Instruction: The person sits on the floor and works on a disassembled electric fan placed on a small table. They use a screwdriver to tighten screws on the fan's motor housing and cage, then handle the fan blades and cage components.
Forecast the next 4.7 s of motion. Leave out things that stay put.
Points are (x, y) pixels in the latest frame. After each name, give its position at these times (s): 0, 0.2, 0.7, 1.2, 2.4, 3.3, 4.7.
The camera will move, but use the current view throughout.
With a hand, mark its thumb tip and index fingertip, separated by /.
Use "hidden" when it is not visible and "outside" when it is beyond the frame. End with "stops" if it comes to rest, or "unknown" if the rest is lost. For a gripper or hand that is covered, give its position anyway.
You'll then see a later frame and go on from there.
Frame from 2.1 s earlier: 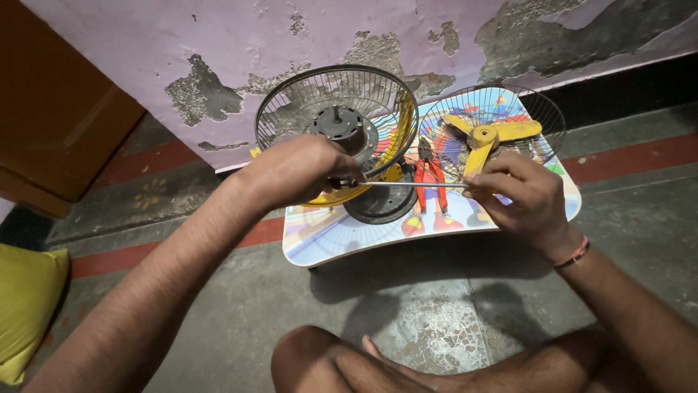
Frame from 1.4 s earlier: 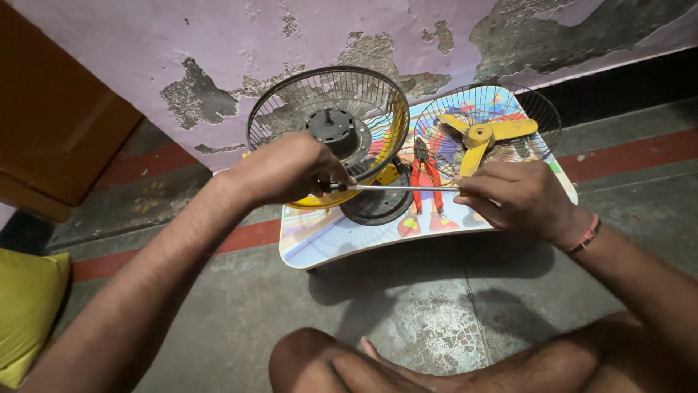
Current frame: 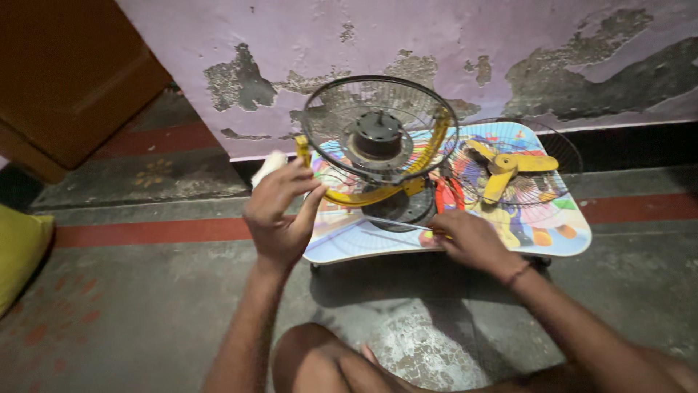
screwdriver with yellow-orange handle: (417, 227) (386, 232) (384, 239) stops
left hand: (321, 189)/(312, 183) (297, 207)/(293, 200) (301, 181)/(277, 160) (241, 151)/(231, 152) (331, 158)/(305, 122) (342, 197)/(339, 191) (315, 175)/(303, 173)
right hand: (439, 238)/(433, 227) (408, 236)/(398, 228) (484, 158)/(482, 151) (344, 281)/(329, 252) (454, 113)/(440, 105) (456, 127)/(451, 114) (441, 90)/(429, 105)

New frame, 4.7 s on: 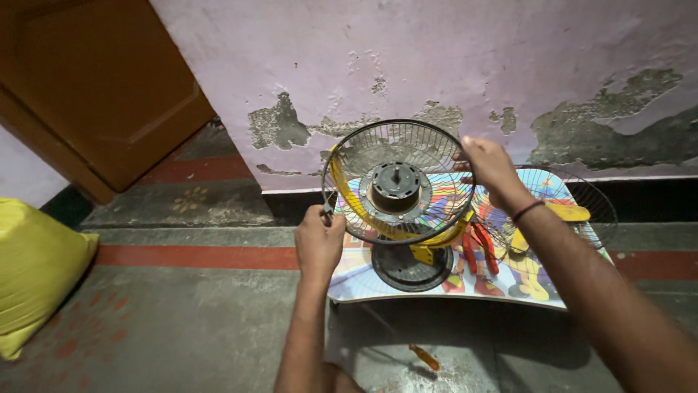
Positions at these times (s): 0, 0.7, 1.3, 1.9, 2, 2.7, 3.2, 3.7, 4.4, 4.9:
left hand: (339, 214)/(328, 211) (347, 214)/(339, 203) (357, 210)/(337, 203) (326, 198)/(312, 183) (332, 197)/(316, 180) (351, 204)/(319, 181) (324, 149)/(302, 133) (378, 120)/(375, 127) (339, 123)/(341, 127) (339, 148)/(341, 145)
right hand: (466, 137)/(453, 150) (443, 153)/(456, 151) (445, 158)/(460, 139) (438, 125)/(446, 102) (434, 122)/(431, 109) (441, 121)/(428, 118) (440, 120)/(429, 116) (444, 116)/(432, 114) (440, 122)/(431, 114) (439, 123)/(431, 114)

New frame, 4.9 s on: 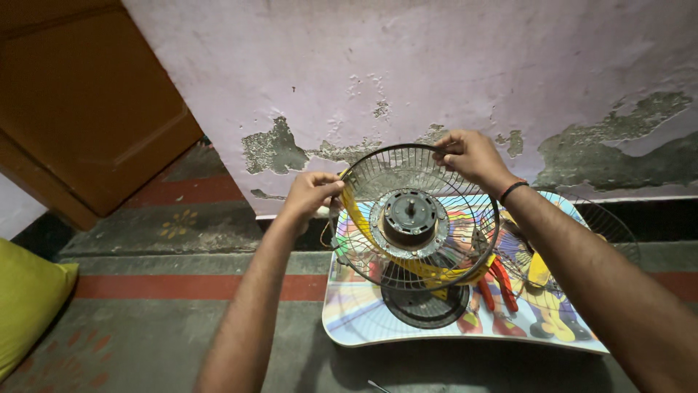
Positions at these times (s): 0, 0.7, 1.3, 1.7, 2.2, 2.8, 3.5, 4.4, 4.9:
screwdriver with yellow-orange handle: (377, 388) (377, 388) (377, 388) (377, 388) (377, 388) (377, 388) outside (500, 340) (501, 338)
black and yellow table fan with rear cage: (412, 226) (413, 226) (415, 226) (411, 227) (412, 230) (411, 237) (411, 240) (419, 240) (421, 239)
left hand: (340, 186)/(342, 183) (335, 197)/(343, 186) (337, 250)/(332, 220) (328, 242)/(331, 231) (361, 270)/(355, 255) (373, 297)/(360, 267) (369, 284)/(366, 278) (374, 271)/(375, 272) (376, 273)/(376, 273)
right hand: (445, 159)/(436, 149) (446, 159)/(436, 151) (445, 166)/(438, 142) (502, 213)/(515, 190) (472, 206)/(470, 191) outside/(443, 373) outside (526, 361)/(531, 345) (526, 358)/(533, 343)

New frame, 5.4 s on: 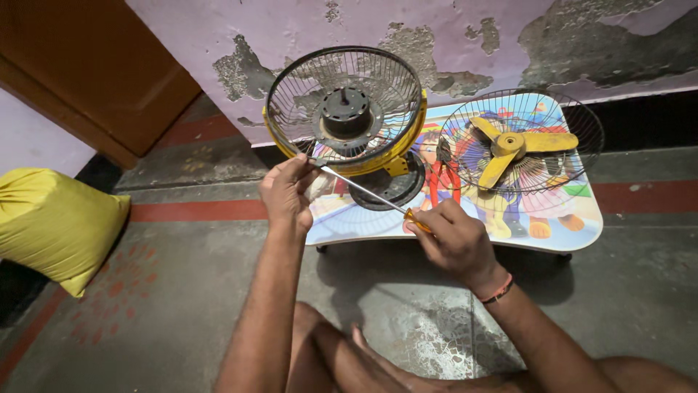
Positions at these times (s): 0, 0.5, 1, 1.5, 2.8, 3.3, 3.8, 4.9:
screwdriver with yellow-orange handle: (390, 205) (394, 196) (393, 191) (397, 188) (392, 180) (384, 178) (377, 186) (390, 212)
black and yellow table fan with rear cage: (347, 122) (346, 117) (349, 119) (348, 118) (341, 115) (333, 114) (326, 121) (312, 118)
left hand: (300, 156)/(301, 160) (299, 153)/(299, 158) (299, 150)/(299, 150) (300, 151)/(298, 152) (304, 149)/(296, 150) (301, 150)/(296, 149) (301, 154)/(296, 153) (264, 175)/(274, 173)
right hand: (413, 225)/(417, 213) (412, 218)/(413, 199) (417, 216)/(419, 204) (422, 207)/(429, 200) (417, 182)/(421, 189) (415, 195)/(420, 182) (413, 202)/(419, 193) (412, 230)/(415, 217)

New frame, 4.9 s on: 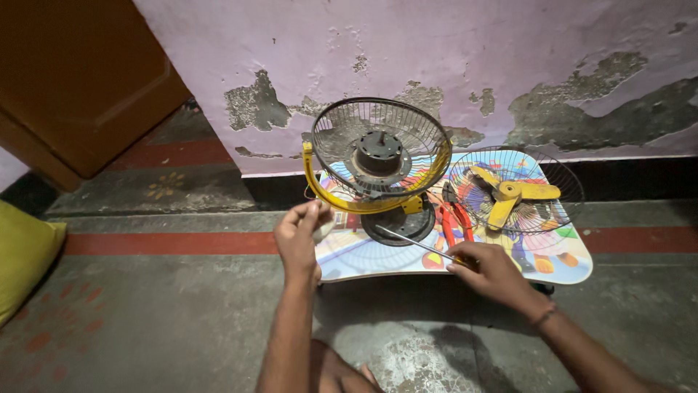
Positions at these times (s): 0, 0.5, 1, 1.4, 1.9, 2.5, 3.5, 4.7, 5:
screwdriver with yellow-orange handle: (434, 251) (397, 247) (396, 258) stops
left hand: (314, 207)/(321, 207) (328, 237)/(331, 231) (351, 185)/(339, 179) (368, 186)/(347, 177) (342, 125)/(308, 101) (333, 120)/(333, 114) (338, 162)/(324, 173) (344, 203)/(322, 160) (344, 211)/(317, 169)
right hand: (452, 269)/(451, 257) (415, 252)/(414, 242) (457, 101)/(452, 106) (424, 109)/(423, 110) (420, 107)/(423, 105) (426, 121)/(418, 105) (439, 124)/(444, 112) (419, 159)/(457, 114) (414, 161)/(456, 106)

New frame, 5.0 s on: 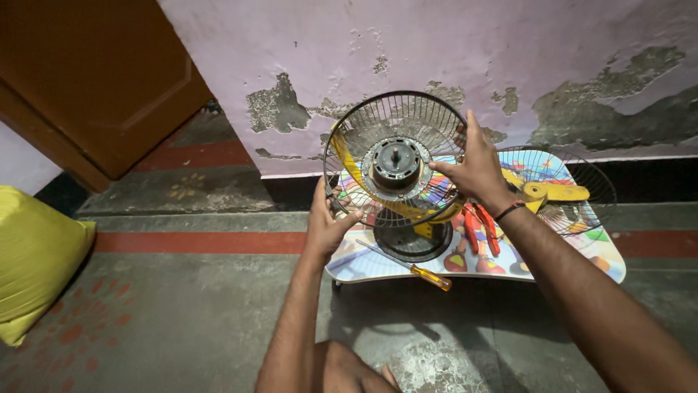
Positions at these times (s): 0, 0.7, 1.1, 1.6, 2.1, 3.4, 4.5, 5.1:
black and yellow table fan with rear cage: (397, 171) (392, 164) (393, 159) (398, 160) (402, 150) stops
yellow three-blade fan propeller: (534, 192) (534, 192) (534, 192) (534, 192) (534, 192) (534, 192) (542, 184) (457, 202)
left hand: (361, 216)/(334, 173) (378, 221)/(334, 194) (391, 215)/(339, 196) (392, 209)/(346, 188) (340, 135)/(306, 115) (345, 288)/(332, 269) (362, 304)/(357, 295) (375, 288)/(367, 278)
right hand: (430, 164)/(473, 108) (427, 164)/(451, 96) (427, 167)/(447, 104) (430, 164)/(449, 109) (444, 199)/(474, 155) (550, 212)/(549, 186) (553, 186)/(549, 176) (469, 214)/(469, 185)

